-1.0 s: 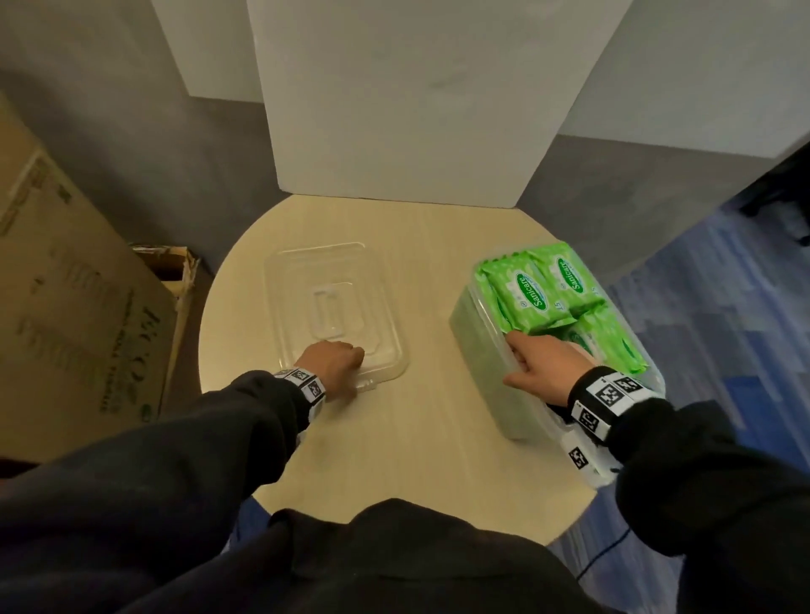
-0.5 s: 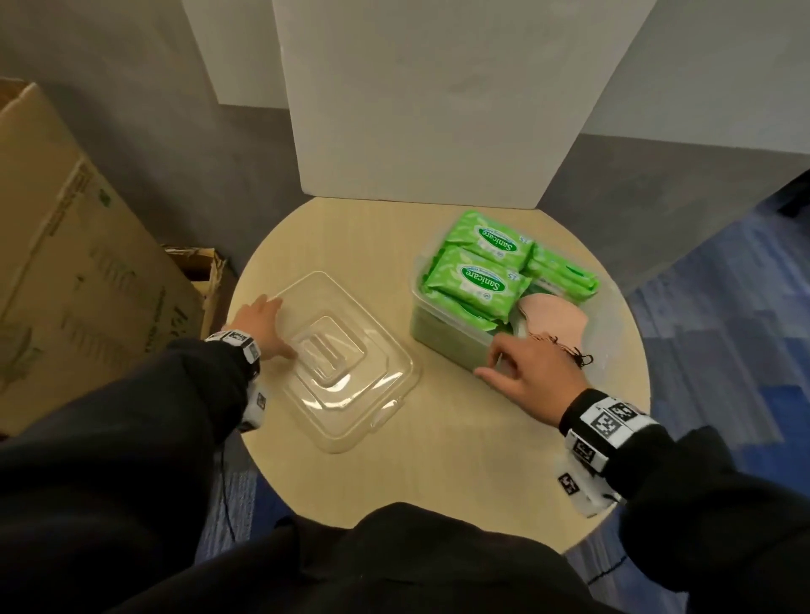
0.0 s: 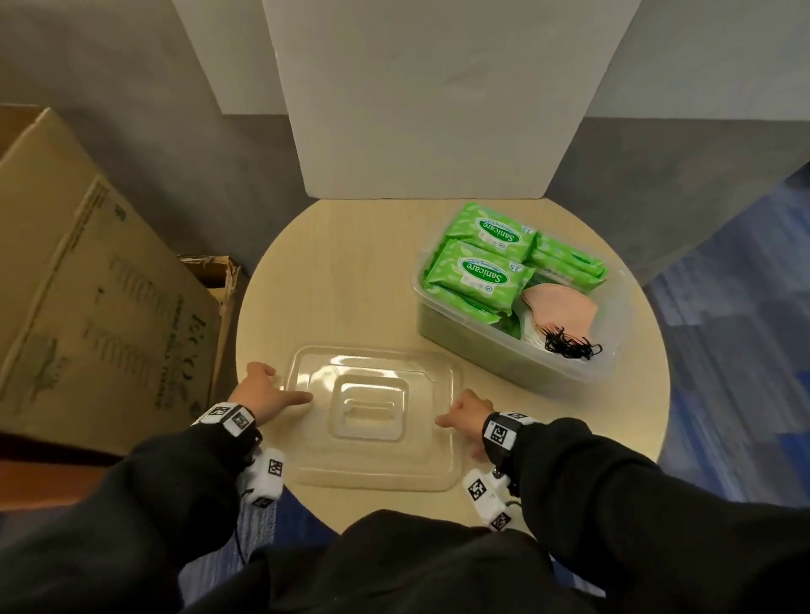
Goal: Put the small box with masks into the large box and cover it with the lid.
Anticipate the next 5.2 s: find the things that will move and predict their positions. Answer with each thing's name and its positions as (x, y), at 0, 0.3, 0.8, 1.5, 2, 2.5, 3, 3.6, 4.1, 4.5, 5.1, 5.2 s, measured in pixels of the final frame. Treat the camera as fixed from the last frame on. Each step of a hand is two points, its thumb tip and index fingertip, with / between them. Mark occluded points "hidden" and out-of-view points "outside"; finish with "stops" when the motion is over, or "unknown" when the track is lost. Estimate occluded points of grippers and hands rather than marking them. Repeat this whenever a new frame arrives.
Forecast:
clear plastic lid: (370, 415) (334, 399) (442, 275) (529, 282) (524, 286) (508, 288) (497, 301) (499, 300) (498, 300) (495, 295) (487, 270) (487, 269)
large clear box of wipes and masks: (519, 304) (519, 304) (519, 304) (519, 304) (519, 304) (502, 300) (493, 311) (494, 310) (493, 310) (491, 307) (484, 288) (485, 286)
left hand: (310, 396)/(271, 373) (261, 358)/(256, 354) (350, 216)/(346, 207) (466, 223)/(452, 206) (464, 229)/(440, 207) (437, 249)/(430, 247) (429, 271)/(407, 283) (429, 269)/(397, 279) (427, 272)/(394, 280) (425, 274)/(402, 283) (421, 284)/(391, 241) (456, 319)/(421, 260)
right hand: (432, 420)/(451, 412) (410, 406)/(436, 399) (569, 288)/(577, 304) (629, 298)/(634, 307) (624, 298)/(629, 304) (596, 276)/(602, 295) (578, 276)/(574, 308) (579, 285)/(603, 289) (581, 285)/(598, 286) (582, 286)/(597, 276) (533, 329)/(540, 255) (528, 324)/(537, 268)

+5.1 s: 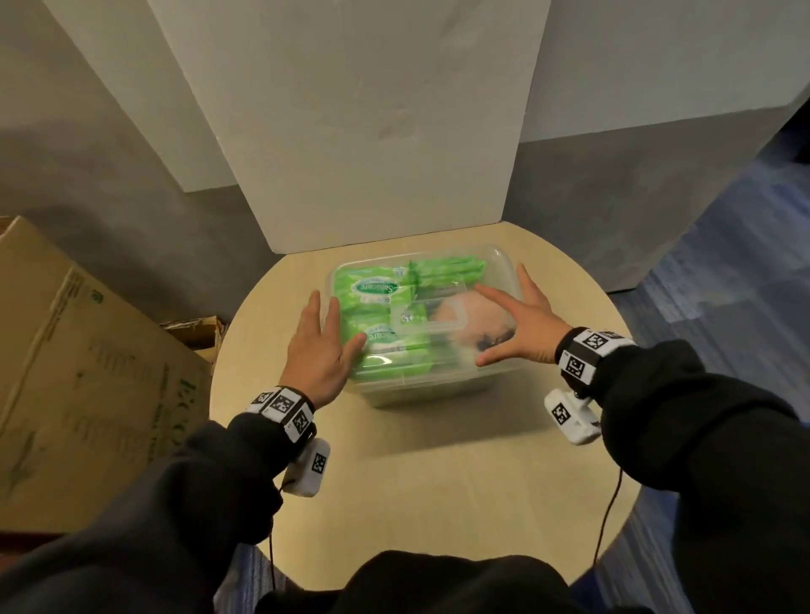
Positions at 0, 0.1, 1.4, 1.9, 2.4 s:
clear plastic lid: (427, 311) (426, 311) (404, 217) stops
large clear box of wipes and masks: (427, 329) (426, 327) (407, 241) stops
left hand: (364, 334)/(333, 295) (397, 365)/(363, 311) (385, 268)/(354, 228) (387, 269)/(356, 229) (391, 274)/(352, 226)
right hand: (476, 365)/(479, 288) (473, 359)/(479, 302) (443, 263)/(446, 214) (442, 264)/(445, 214) (459, 264)/(457, 215)

